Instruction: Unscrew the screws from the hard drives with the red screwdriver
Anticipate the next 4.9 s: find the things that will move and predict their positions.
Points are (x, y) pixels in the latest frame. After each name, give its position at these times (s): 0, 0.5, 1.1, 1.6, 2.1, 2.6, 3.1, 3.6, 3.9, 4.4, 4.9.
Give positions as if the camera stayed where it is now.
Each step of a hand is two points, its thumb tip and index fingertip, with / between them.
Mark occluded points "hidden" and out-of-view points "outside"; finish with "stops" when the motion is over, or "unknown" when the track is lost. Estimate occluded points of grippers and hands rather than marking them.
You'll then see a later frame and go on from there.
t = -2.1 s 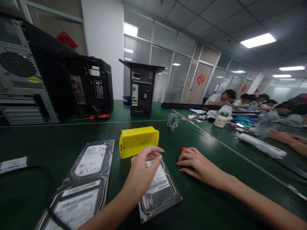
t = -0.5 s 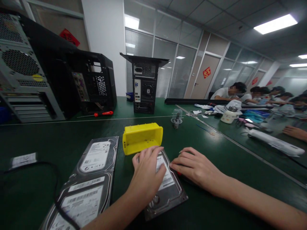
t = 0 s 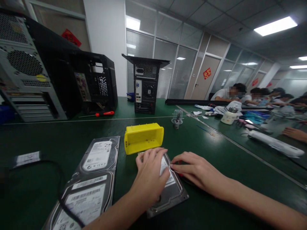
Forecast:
large red and black screwdriver: (181, 174) (181, 174) (181, 174) (181, 174) (181, 174) (206, 142) (188, 123) (185, 123) stops
left hand: (167, 168)/(169, 153) (174, 176)/(176, 162) (174, 177)/(176, 165) unknown
right hand: (180, 173)/(170, 171) (182, 172)/(172, 170) (183, 174)/(174, 172) (183, 174)/(175, 173) (197, 172)/(187, 164) (199, 134)/(193, 132) (204, 102)/(185, 110) (200, 101)/(182, 110) (200, 102)/(182, 110) (199, 103)/(182, 111) (200, 105)/(182, 113)

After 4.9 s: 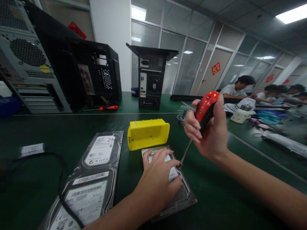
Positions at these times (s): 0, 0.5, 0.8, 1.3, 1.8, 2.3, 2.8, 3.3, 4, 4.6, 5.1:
large red and black screwdriver: (201, 121) (203, 121) (203, 121) (196, 122) (202, 123) (204, 124) (204, 127) (204, 126) stops
right hand: (220, 97)/(195, 107) (227, 98)/(198, 110) (224, 98)/(200, 112) (203, 114)/(187, 104) (200, 120)/(195, 107) (233, 102)/(193, 100) (224, 111)/(201, 109) (229, 104)/(206, 94) (239, 96)/(206, 104) (231, 97)/(212, 97) (249, 91)/(208, 99)

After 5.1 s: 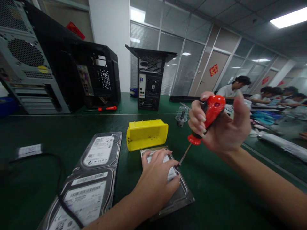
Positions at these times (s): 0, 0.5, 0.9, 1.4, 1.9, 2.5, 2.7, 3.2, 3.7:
right hand: (242, 93)/(204, 101) (227, 96)/(203, 105) (229, 102)/(208, 104) (229, 100)/(206, 96) (223, 98)/(201, 101) (216, 104)/(202, 102) (223, 103)/(200, 101) (226, 99)/(196, 106) (222, 101)/(196, 104)

